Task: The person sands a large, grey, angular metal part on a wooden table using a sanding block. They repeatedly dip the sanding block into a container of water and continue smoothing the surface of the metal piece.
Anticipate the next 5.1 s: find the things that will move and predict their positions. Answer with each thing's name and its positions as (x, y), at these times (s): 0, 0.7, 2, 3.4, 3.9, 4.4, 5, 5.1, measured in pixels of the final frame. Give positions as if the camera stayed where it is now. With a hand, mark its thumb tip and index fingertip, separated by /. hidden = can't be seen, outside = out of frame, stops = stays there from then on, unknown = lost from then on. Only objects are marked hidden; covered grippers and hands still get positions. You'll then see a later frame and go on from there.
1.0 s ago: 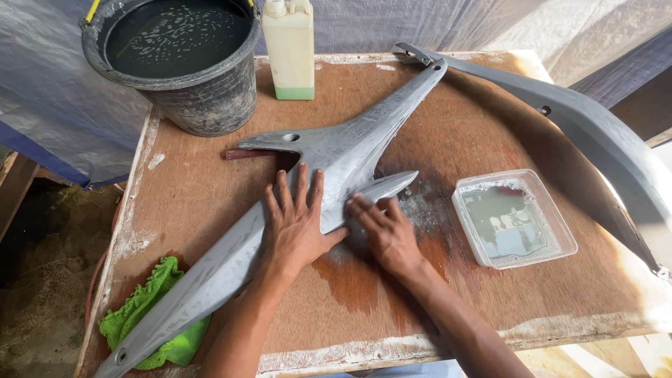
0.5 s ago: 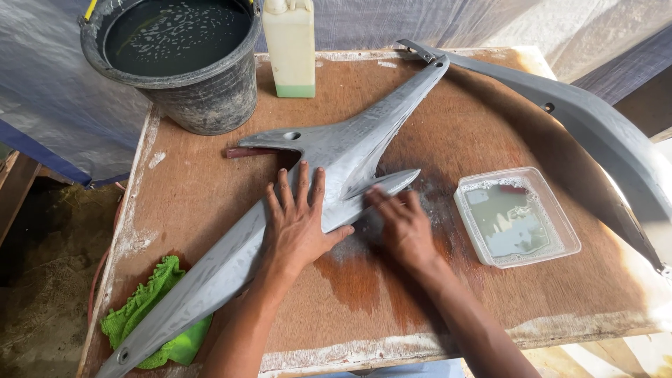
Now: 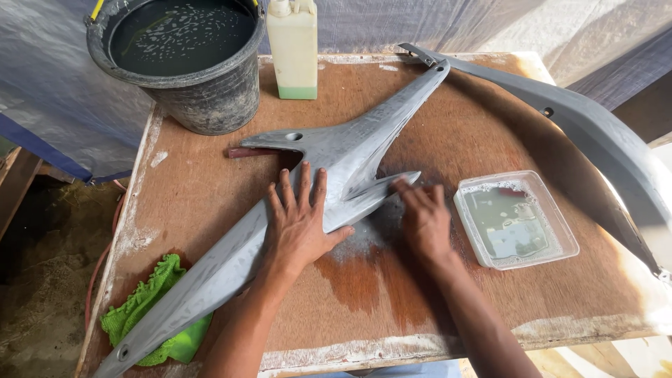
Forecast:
small grey sanding block: (406, 192) (383, 204) (406, 189) (381, 203) (372, 207) (369, 210) (407, 189) (408, 191)
right hand: (409, 202)/(388, 183) (390, 214)/(368, 197) (408, 202)/(388, 182) (387, 214)/(367, 192) (379, 218)/(357, 199) (377, 221)/(353, 203) (407, 199)/(391, 184) (417, 195)/(401, 177)

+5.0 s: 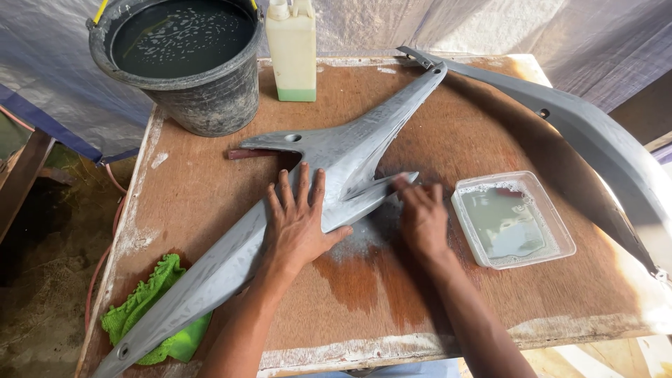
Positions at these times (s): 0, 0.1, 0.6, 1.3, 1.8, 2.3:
small grey sanding block: (405, 190) (407, 191) (403, 189) (382, 198) (393, 196) (400, 191)
right hand: (406, 199)/(389, 184) (416, 195)/(400, 178) (405, 200)/(387, 180) (391, 209)/(374, 192) (398, 207)/(373, 188) (405, 201)/(386, 183)

